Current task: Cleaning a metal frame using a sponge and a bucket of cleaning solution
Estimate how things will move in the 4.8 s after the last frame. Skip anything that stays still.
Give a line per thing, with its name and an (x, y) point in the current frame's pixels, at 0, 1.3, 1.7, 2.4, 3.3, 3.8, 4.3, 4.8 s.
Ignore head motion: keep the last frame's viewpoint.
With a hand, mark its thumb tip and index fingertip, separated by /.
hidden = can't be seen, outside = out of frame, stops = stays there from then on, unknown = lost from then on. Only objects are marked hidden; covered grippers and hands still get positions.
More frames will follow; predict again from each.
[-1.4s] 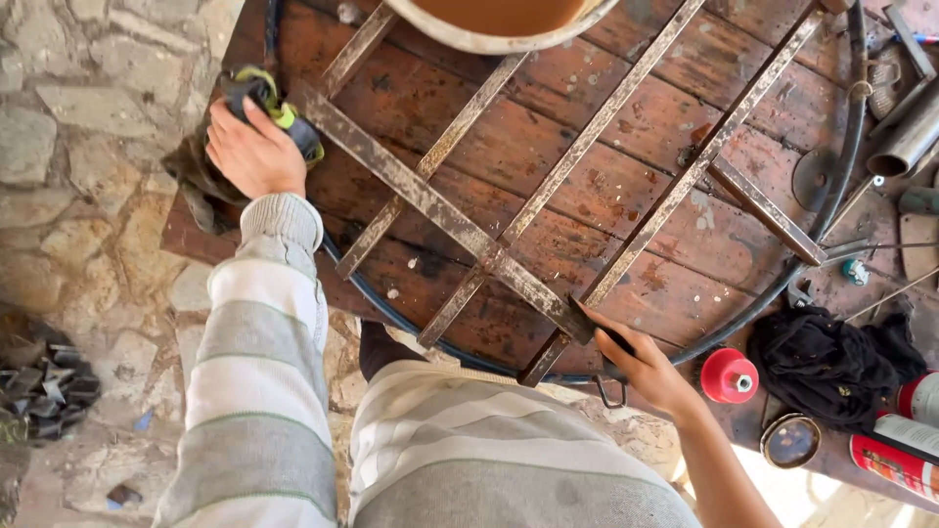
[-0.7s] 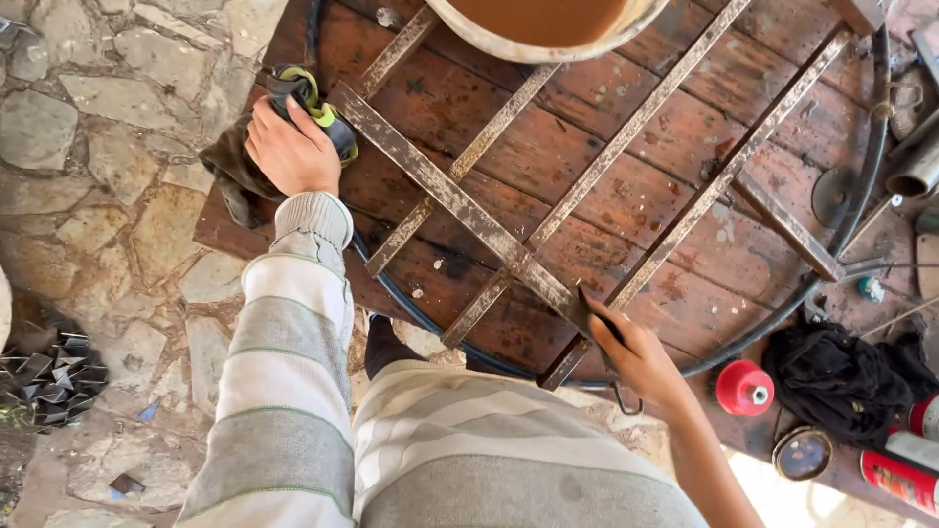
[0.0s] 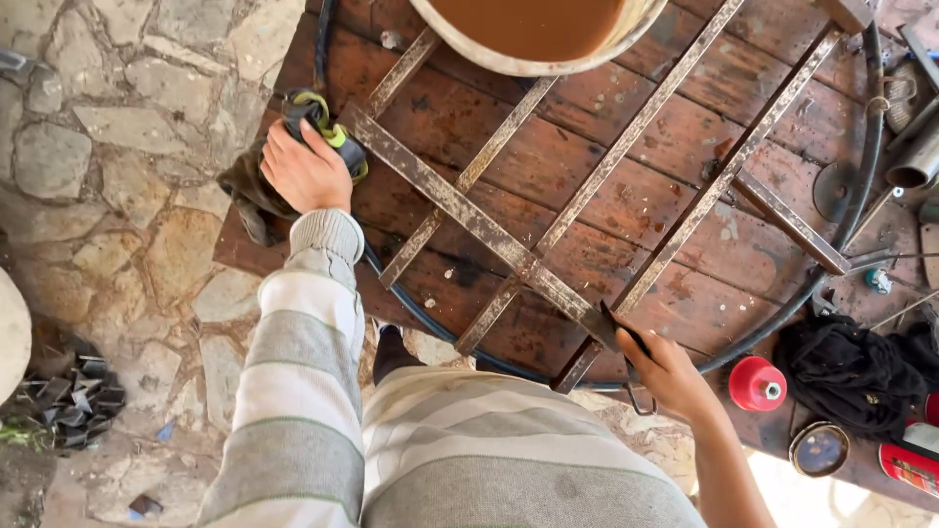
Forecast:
black abrasive sponge pad: (609, 329) (532, 273) (508, 245) (452, 198) (384, 139) (398, 148) (411, 155) (377, 134)
left hand: (304, 124)/(286, 121) (309, 123)/(287, 122) (316, 128)/(294, 124) (325, 130)/(300, 124) stops
right hand: (621, 342)/(611, 330) (538, 254)/(518, 245) (519, 226)/(504, 228) (440, 169)/(436, 176) (362, 111)/(398, 114) (391, 120)/(396, 119) (418, 130)/(421, 133) (364, 108)/(372, 109)

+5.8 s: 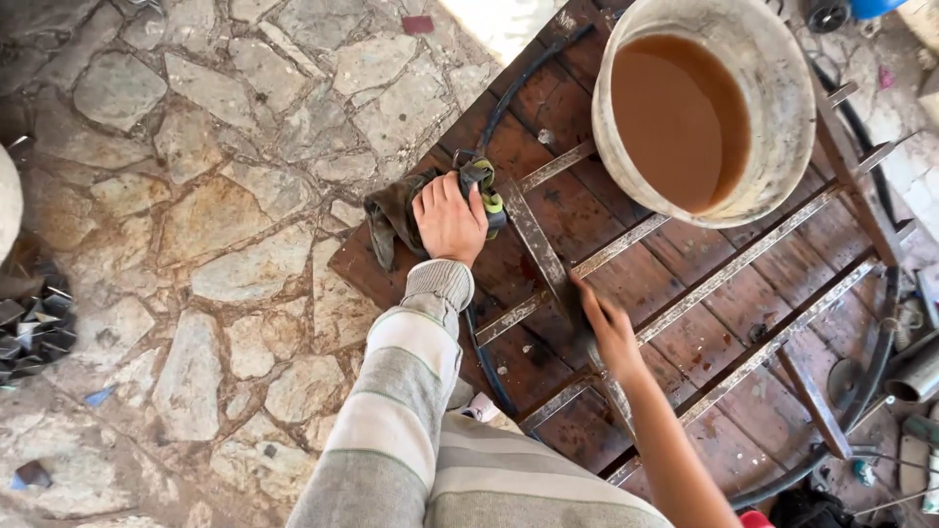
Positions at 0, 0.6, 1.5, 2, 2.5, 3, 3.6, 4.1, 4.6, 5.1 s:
black abrasive sponge pad: (577, 311) (602, 351) (650, 444) (648, 429) (665, 448) (714, 452) (712, 207) (669, 151) (613, 186) (539, 231)
right hand: (585, 294)/(570, 277) (604, 329)/(589, 323) (650, 417)/(637, 408) (649, 402)/(633, 406) (663, 416)/(646, 428) (751, 435)/(715, 424) (721, 197)/(713, 164) (651, 139)/(659, 140) (608, 177)/(604, 141) (539, 204)/(526, 184)

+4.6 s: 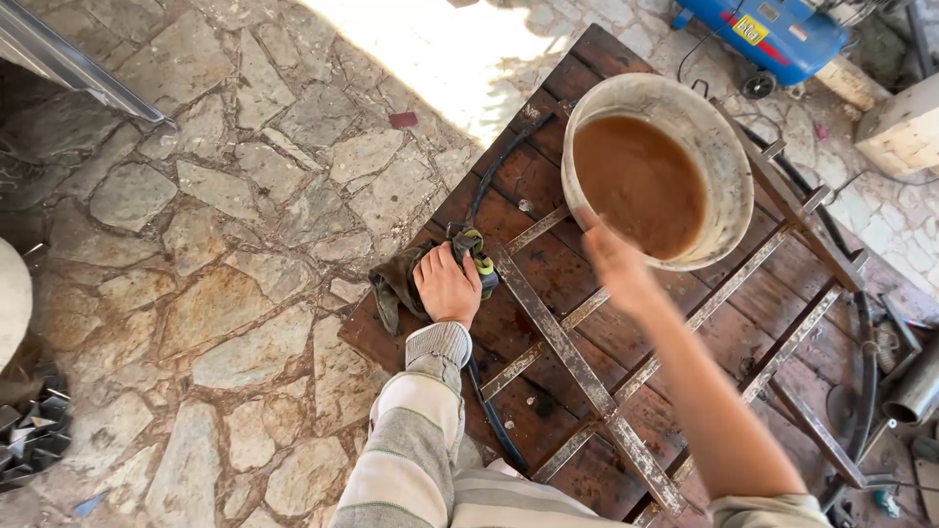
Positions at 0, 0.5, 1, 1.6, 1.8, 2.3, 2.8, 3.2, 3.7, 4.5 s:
black abrasive sponge pad: (592, 243) (531, 288) (531, 285) (517, 273) (510, 260) (525, 291) (547, 306) (546, 305) (552, 323) (592, 384)
right hand: (585, 236)/(578, 206) (528, 265)/(515, 248) (529, 257)/(516, 246) (510, 237)/(506, 239) (505, 227)/(499, 231) (523, 261)/(515, 257) (541, 269)/(540, 275) (534, 270)/(542, 276) (554, 293)/(545, 294) (589, 357)/(575, 356)

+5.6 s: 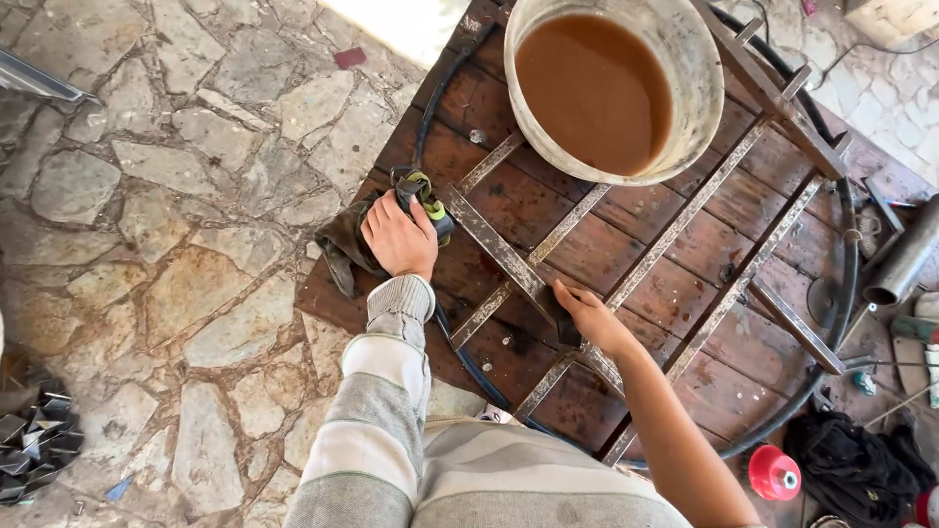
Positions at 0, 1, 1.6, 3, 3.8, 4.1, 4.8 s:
black abrasive sponge pad: (562, 315) (566, 321) (601, 372) (614, 370) (637, 399) (642, 405) (661, 419)
right hand: (545, 282)/(552, 287) (559, 293)/(556, 299) (605, 354)/(590, 333) (610, 343)/(602, 358) (637, 373)/(621, 369) (641, 384)/(624, 371) (658, 393)/(629, 383)

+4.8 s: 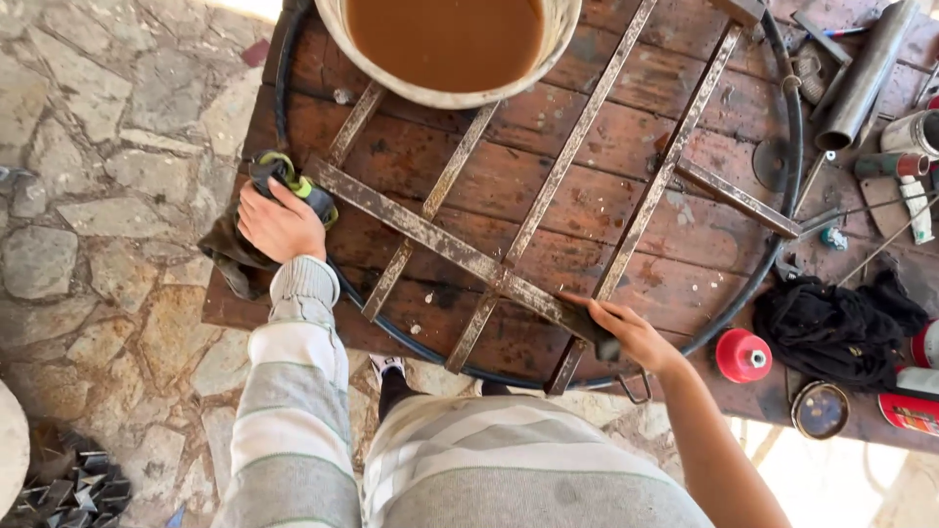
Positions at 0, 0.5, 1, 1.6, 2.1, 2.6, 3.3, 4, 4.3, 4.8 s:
black abrasive sponge pad: (596, 331) (613, 348) (612, 350) (567, 324) (556, 310) (564, 320) (544, 307) (573, 329) (573, 324) (570, 319)
right hand: (584, 307)/(562, 305) (602, 316)/(580, 313) (606, 326)/(585, 319) (559, 302)/(540, 293) (542, 288)/(534, 288) (555, 298)/(546, 296) (533, 281)/(526, 282) (561, 297)/(545, 292) (564, 299)/(547, 292) (548, 291)/(538, 297)

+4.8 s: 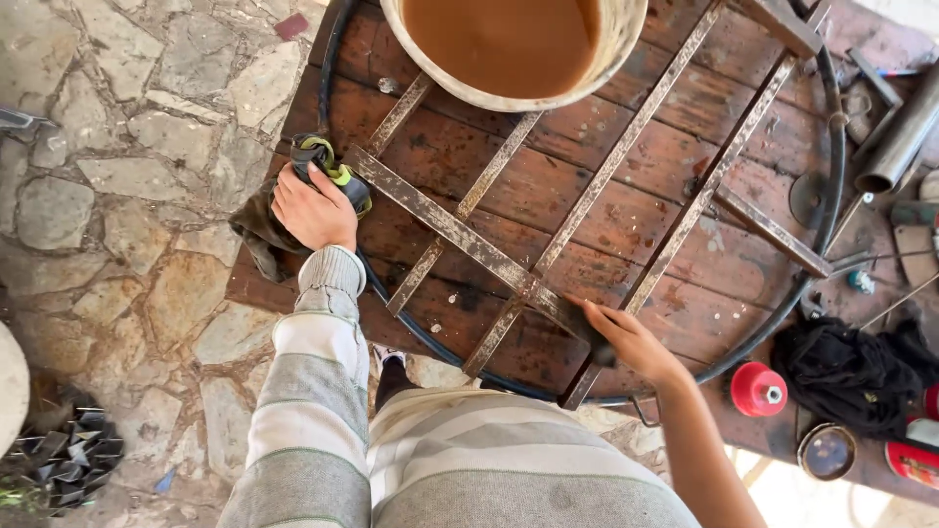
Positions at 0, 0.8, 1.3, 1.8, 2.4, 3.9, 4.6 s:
black abrasive sponge pad: (594, 336) (610, 344) (629, 356) (644, 363) (661, 367) (587, 48) (633, 349)
right hand: (576, 305)/(563, 309) (608, 320)/(584, 312) (635, 324)/(624, 326) (662, 339)/(649, 353) (680, 349)/(664, 357) outside/(574, 16) (624, 313)/(618, 324)

